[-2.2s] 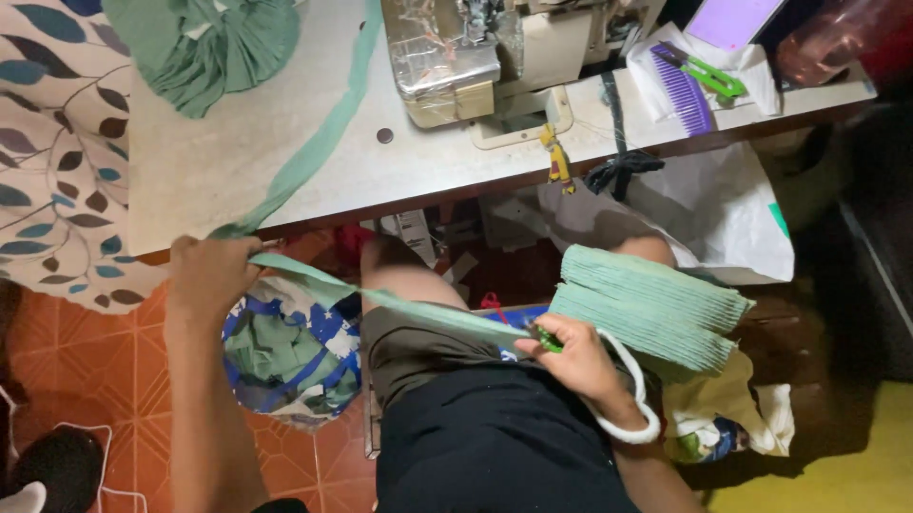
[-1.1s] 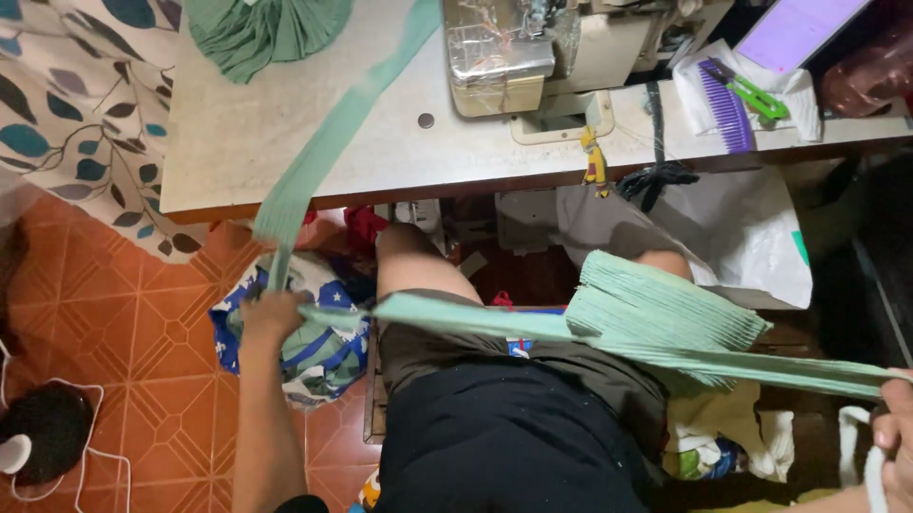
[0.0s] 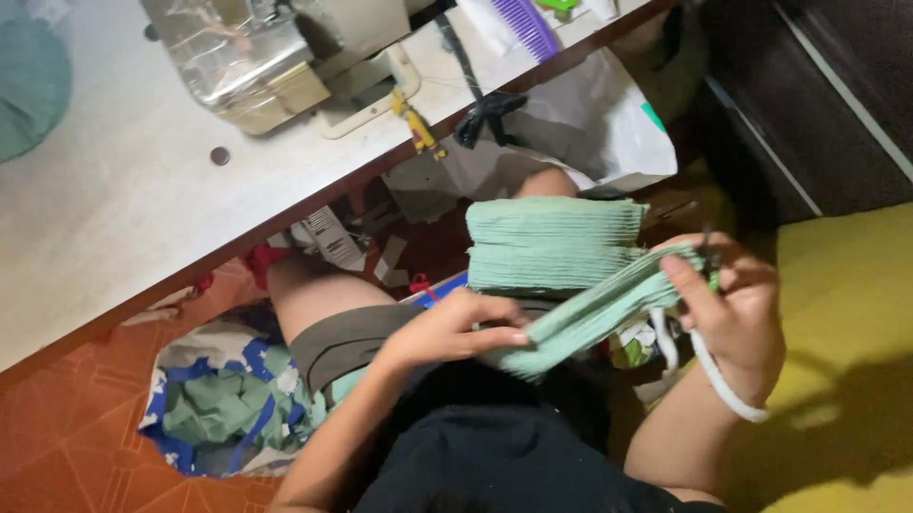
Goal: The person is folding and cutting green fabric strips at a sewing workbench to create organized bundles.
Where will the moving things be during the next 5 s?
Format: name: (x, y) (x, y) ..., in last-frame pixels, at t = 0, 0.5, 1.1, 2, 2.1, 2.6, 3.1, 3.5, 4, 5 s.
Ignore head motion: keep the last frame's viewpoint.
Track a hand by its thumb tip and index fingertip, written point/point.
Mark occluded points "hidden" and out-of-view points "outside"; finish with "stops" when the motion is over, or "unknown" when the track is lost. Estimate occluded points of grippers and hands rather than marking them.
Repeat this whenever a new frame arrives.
green thread snips with white cord: (710, 268) (699, 267) (664, 227) (491, 235) (488, 232) (502, 240) (515, 244) (540, 267) (764, 299) (604, 233)
long chain of green fabric strips: (571, 328) (448, 260) (437, 216) (450, 212) (450, 213) (449, 213) (441, 223) (479, 258) (452, 318) (418, 269)
left hand: (523, 342)/(529, 338) (413, 258)/(396, 274) (414, 220)/(412, 216) (441, 222)/(437, 223) (442, 224)/(438, 227) (439, 222)/(435, 225) (437, 228)/(432, 222) (468, 278)/(478, 267) (392, 314)/(384, 325) (413, 258)/(410, 262)
right hand: (671, 257)/(667, 262) (674, 274)/(681, 282) (643, 224)/(649, 237) (486, 244)/(497, 223) (485, 241)/(494, 222) (500, 252)/(509, 232) (490, 252)/(509, 209) (508, 257)/(511, 254) (724, 300)/(728, 297) (567, 241)/(602, 211)

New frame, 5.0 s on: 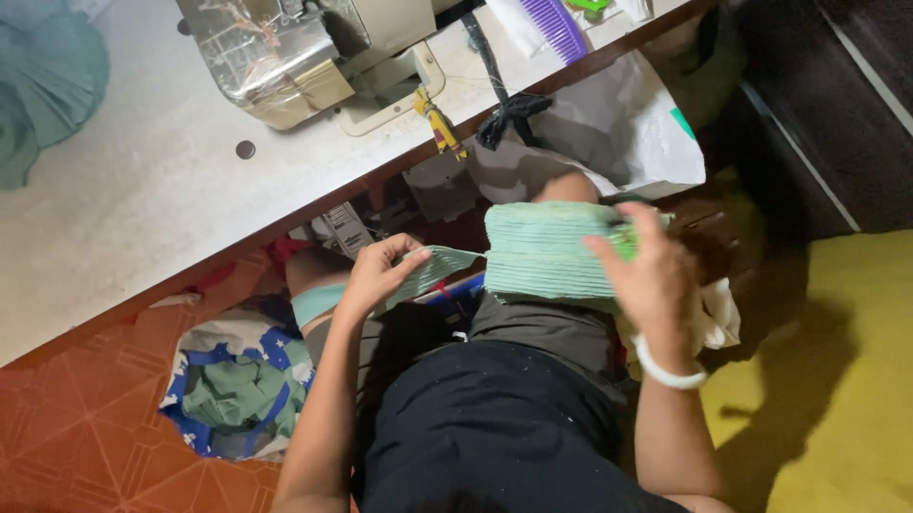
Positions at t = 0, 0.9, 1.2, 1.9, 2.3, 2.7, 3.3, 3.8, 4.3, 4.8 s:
green thread snips with white cord: (623, 239) (526, 289) (700, 248) (694, 231) (523, 240) (510, 230) (536, 269) (758, 264) (696, 267) (654, 241)
long chain of green fabric strips: (431, 266) (460, 316) (496, 286) (457, 214) (460, 218) (464, 221) (490, 236) (454, 281) (438, 257) (442, 256)
left hand: (426, 255)/(424, 259) (478, 297)/(480, 300) (436, 281)/(448, 291) (447, 217)/(444, 227) (454, 219)/(451, 231) (459, 223)/(453, 235) (477, 233)/(472, 247) (402, 305)/(391, 315) (405, 266)/(396, 277) (423, 257)/(419, 267)
right hand: (584, 246)/(623, 216) (489, 313)/(494, 259) (672, 252)/(670, 244) (675, 227)/(678, 227) (516, 250)/(522, 227) (506, 242)/(513, 223) (504, 265)/(518, 226) (722, 260)/(725, 246) (670, 272)/(670, 273) (618, 240)/(641, 207)

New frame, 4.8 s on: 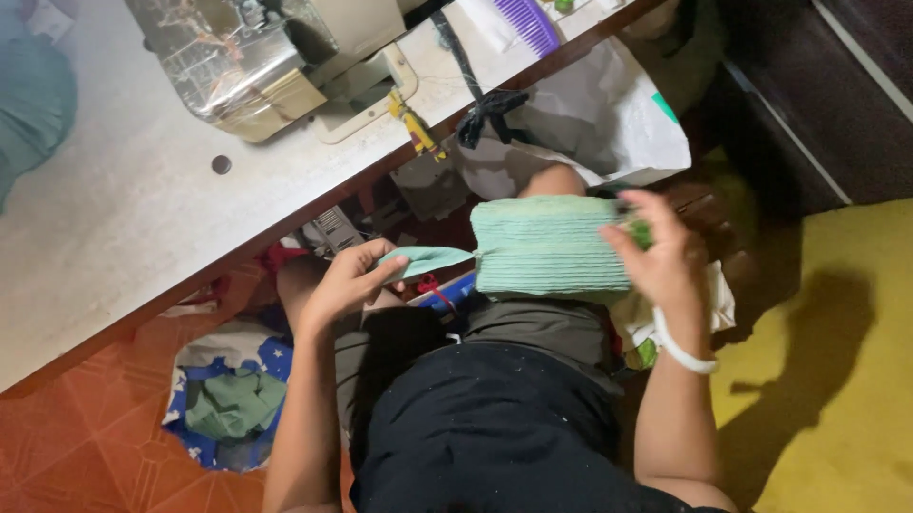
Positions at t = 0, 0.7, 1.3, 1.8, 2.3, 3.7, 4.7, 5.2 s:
green thread snips with white cord: (638, 231) (507, 266) (580, 258) (691, 215) (677, 211) (492, 233) (558, 285) (718, 272)
long chain of green fabric strips: (425, 259) (404, 271) (478, 273) (465, 263) (438, 233) (446, 231) (473, 305) (583, 290)
left hand: (406, 262)/(403, 272) (409, 267)/(406, 279) (434, 304)/(448, 268) (398, 232)/(395, 237) (389, 223)/(380, 219) (427, 237)/(415, 240) (417, 313)/(413, 314) (477, 283)/(465, 302)
right hand: (601, 232)/(624, 197) (494, 278)/(501, 250) (535, 259)/(538, 257) (662, 207)/(670, 212) (649, 199)/(661, 208) (494, 245)/(501, 232) (525, 304)/(545, 296) (680, 274)/(688, 274)

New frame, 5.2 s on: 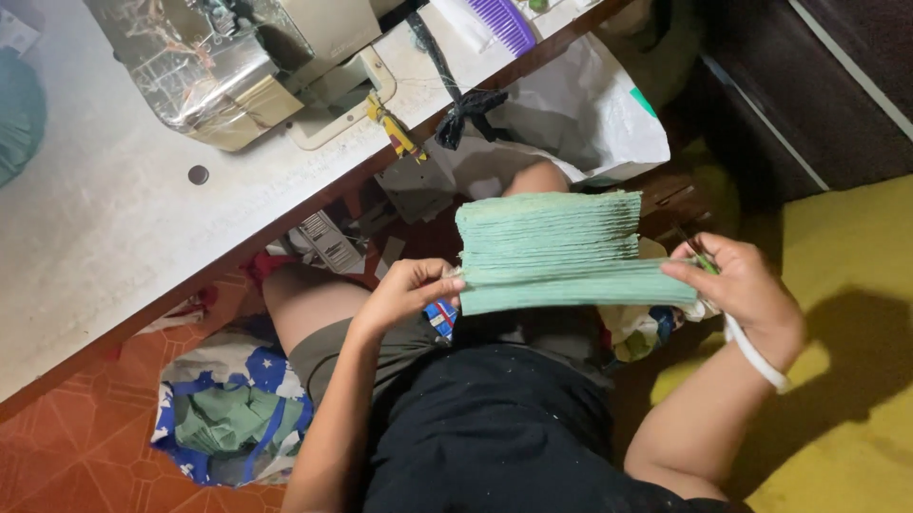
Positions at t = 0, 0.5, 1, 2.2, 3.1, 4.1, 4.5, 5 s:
green thread snips with white cord: (703, 262) (663, 235) (476, 267) (439, 304) outside (65, 170) (95, 169) (95, 169)
long chain of green fabric strips: (571, 286) (551, 260) hidden hidden hidden hidden hidden hidden
stack of green fabric strips: (549, 239) (549, 239) (549, 239) (549, 239) (505, 256) (542, 256) (554, 240) (536, 256)
left hand: (465, 285)/(453, 304) (459, 259)/(457, 283) (455, 263)/(443, 288) (441, 287)/(446, 279) outside unknown
right hand: (666, 266)/(673, 265) (631, 235)/(656, 224) (484, 286)/(483, 258) (461, 271)/(447, 266) (493, 294)/(471, 259) (692, 300)/(682, 297) (689, 226)/(679, 228) (528, 211)/(533, 188)

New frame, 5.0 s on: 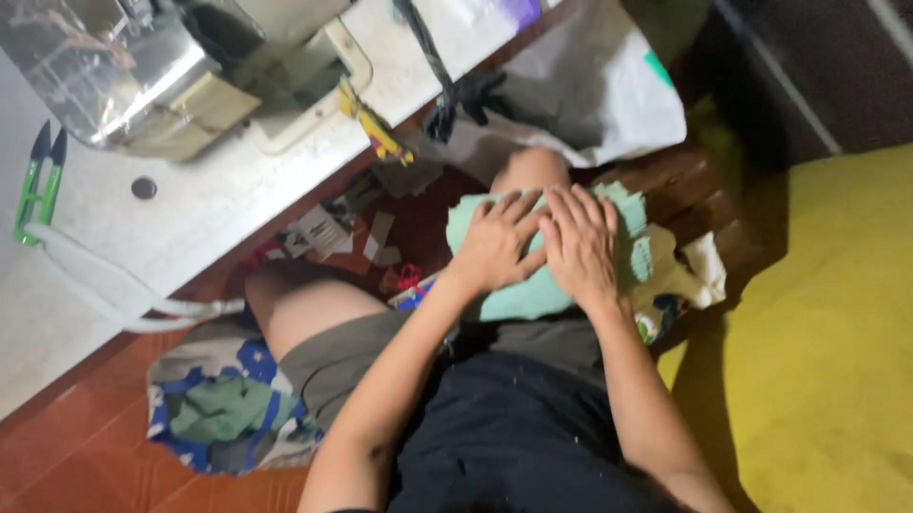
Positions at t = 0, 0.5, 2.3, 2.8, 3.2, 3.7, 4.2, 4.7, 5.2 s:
green thread snips with white cord: (39, 185) (39, 185) (39, 185) (39, 185) (39, 185) (90, 213) (129, 225) outside outside
stack of green fabric strips: (545, 254) (536, 256) (487, 285) (418, 316) (331, 355) (133, 444) stops
left hand: (552, 250)/(553, 209) (514, 233)/(498, 192) (78, 340)/(122, 334) outside outside outside outside outside outside
right hand: (542, 222)/(548, 194) (526, 208)/(531, 185) (457, 369)/(436, 352) unknown

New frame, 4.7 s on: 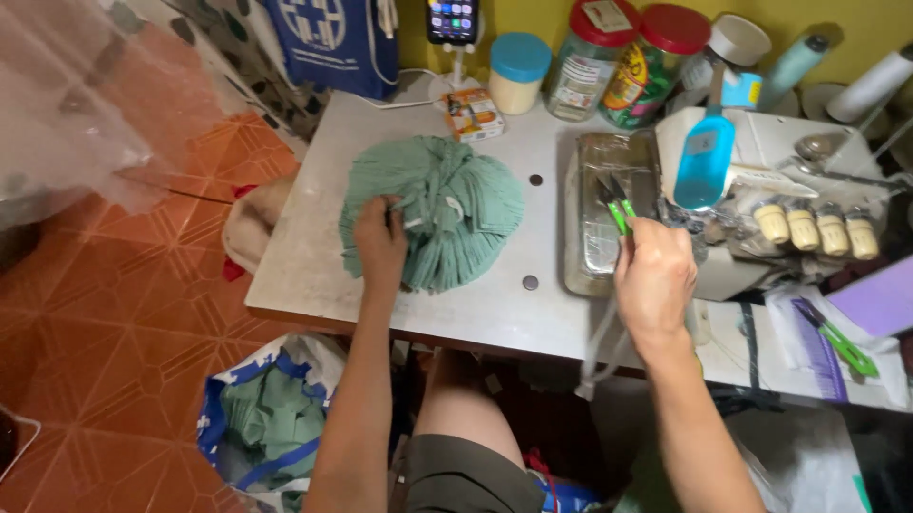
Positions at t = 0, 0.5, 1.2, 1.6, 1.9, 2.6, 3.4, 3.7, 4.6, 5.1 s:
tied round bundle of green fabric: (434, 212) (416, 236) (422, 236) (424, 236) (429, 232) (423, 232) (431, 233) (423, 234) (391, 247) (403, 239)
left hand: (393, 211)/(396, 205) (390, 257)/(394, 258) (390, 228)/(398, 218) (363, 216)/(365, 211) (376, 218)/(373, 224) (388, 202)/(402, 212) (414, 210)/(414, 217) (409, 211)/(411, 215) (405, 220)/(397, 224) (413, 222)/(406, 228)
right hand: (627, 242)/(626, 229) (445, 239)/(441, 214) (438, 232)/(442, 219) (445, 233)/(447, 223) (443, 224)/(427, 204) (440, 224)/(438, 222) (437, 218)/(433, 214) (429, 221)/(427, 220) (423, 226)/(426, 223) (419, 229)/(421, 222)

